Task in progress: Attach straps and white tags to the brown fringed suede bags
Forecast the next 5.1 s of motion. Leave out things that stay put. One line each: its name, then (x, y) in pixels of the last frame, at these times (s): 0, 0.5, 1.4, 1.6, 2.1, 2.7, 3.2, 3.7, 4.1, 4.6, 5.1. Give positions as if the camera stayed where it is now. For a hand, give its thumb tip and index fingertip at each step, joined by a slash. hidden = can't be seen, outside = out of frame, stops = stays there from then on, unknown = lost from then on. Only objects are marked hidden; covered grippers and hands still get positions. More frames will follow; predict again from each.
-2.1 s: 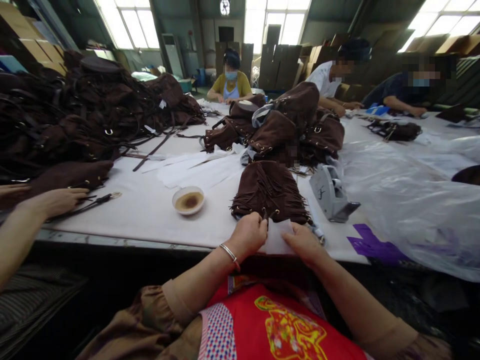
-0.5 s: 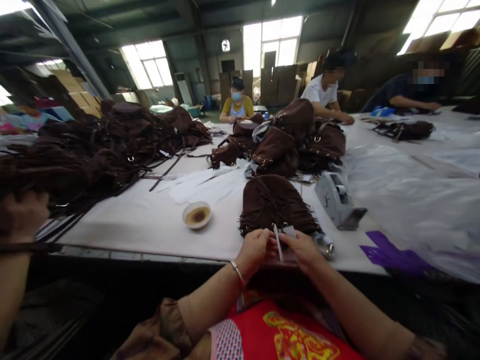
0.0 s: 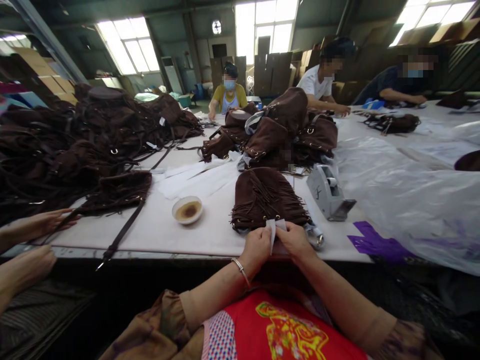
white paper tag: (273, 233) (273, 234) (263, 227) (262, 226) (261, 228) (264, 224) (262, 226) (259, 223) (260, 226) stops
left hand: (269, 226)/(275, 239) (266, 223)/(270, 235) (264, 227)/(267, 233) (262, 226)/(264, 234) (265, 222)/(266, 229) (263, 225)/(266, 233) (264, 227)/(265, 233) (264, 231)/(258, 220) (261, 228)/(261, 230) (260, 225)/(262, 227) (258, 222)/(261, 225)
right hand: (272, 226)/(273, 228) (276, 230)/(275, 233) (266, 260)/(258, 240) (312, 226)/(306, 214) (341, 190)/(344, 193) (352, 210)/(351, 214) (264, 222)/(270, 231) (261, 224)/(266, 230) (264, 226)/(264, 229) (261, 224)/(269, 231) (262, 224)/(268, 231)

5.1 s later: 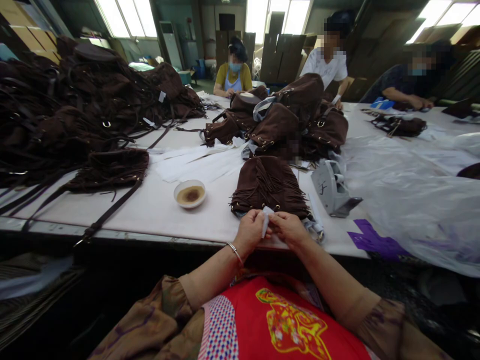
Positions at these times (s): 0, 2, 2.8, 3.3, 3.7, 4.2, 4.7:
white paper tag: (266, 219) (278, 216) (263, 217) (262, 216) (263, 220) (268, 221) (269, 216)
left hand: (265, 212)/(266, 216) (271, 221)/(269, 229) (266, 228)/(268, 233) (263, 231)/(266, 223) (262, 226)/(264, 233) (265, 225)/(268, 229) (268, 220)/(272, 228)
right hand: (269, 215)/(273, 222) (357, 198)/(358, 202) (265, 220)/(271, 231) (266, 221)/(270, 232) (267, 224)/(267, 229) (267, 223)/(274, 230) (274, 220)/(275, 225)

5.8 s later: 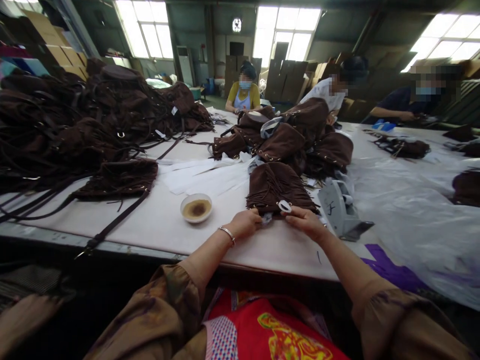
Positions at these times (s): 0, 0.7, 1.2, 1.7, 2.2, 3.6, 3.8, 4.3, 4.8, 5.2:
long grey wrapped strap: (266, 218) (307, 272) (323, 332) (309, 282) (271, 269) (279, 277) (258, 255) (276, 293) (266, 274) (239, 262)
left hand: (262, 226)/(261, 228) (262, 222)/(260, 225) (252, 212)/(251, 214) (252, 215)/(253, 215) (250, 219)/(249, 232) (263, 228)/(265, 224) (300, 304)/(296, 299) (226, 264)/(231, 265) (245, 268)/(241, 273) (195, 257)/(190, 263)
right hand: (286, 218)/(281, 215) (330, 308)/(324, 304) unknown

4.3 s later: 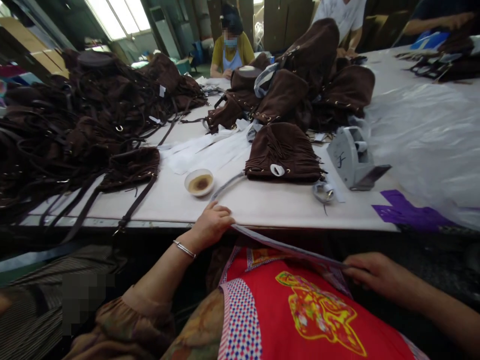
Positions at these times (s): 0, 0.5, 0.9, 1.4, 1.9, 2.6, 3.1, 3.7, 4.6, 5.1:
long grey wrapped strap: (277, 245) (265, 230) (240, 223) (171, 237) (169, 233) (165, 223) (172, 216) (188, 216) (186, 218) (188, 213)
left hand: (229, 226)/(235, 227) (245, 227)/(243, 231) (201, 224)/(199, 229) (267, 216)/(269, 216) (271, 228)/(270, 230) (271, 209)/(272, 208) (277, 208)/(274, 209) (273, 211)/(272, 209) (268, 202)/(268, 203) (263, 206)/(264, 207)
right hand: (343, 272)/(349, 284) (303, 249)/(300, 249) (322, 231)/(329, 241) (282, 209)/(280, 210) (287, 200)/(286, 202) (281, 206)/(273, 203) (286, 201)/(281, 193) (279, 200)/(283, 203) (272, 194)/(276, 197) (270, 197)/(272, 198)

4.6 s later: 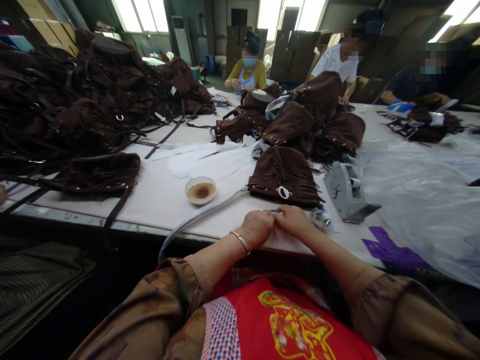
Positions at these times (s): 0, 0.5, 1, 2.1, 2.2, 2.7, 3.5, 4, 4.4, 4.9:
long grey wrapped strap: (184, 225) (187, 219) (191, 219) (194, 215) (266, 218) (267, 218) (270, 211) (270, 216) (271, 223) (271, 216)
left hand: (271, 221)/(271, 222) (266, 224)/(266, 225) (263, 224)/(262, 224) (263, 226)/(264, 224) (259, 224)/(260, 224) (261, 224)/(262, 223) (268, 223)/(268, 224) (265, 223)/(264, 224) (262, 230)/(265, 226) (267, 230)/(268, 226)

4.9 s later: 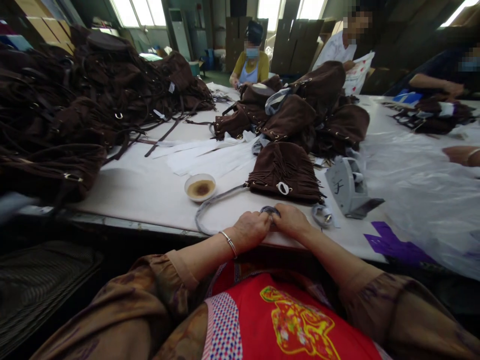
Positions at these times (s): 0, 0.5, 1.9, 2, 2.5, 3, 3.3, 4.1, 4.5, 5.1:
long grey wrapped strap: (270, 213) (270, 210) (267, 221) (269, 221) (265, 221) (264, 218) (265, 222) (274, 218) stops
right hand: (274, 214)/(276, 216) (273, 210)/(275, 212) (268, 216)/(269, 218) (268, 216)/(268, 216) (266, 216)/(265, 217) (266, 214)/(269, 217) (263, 216)/(264, 215) (336, 215)/(338, 218) (344, 213)/(339, 217) (341, 219)/(335, 220)

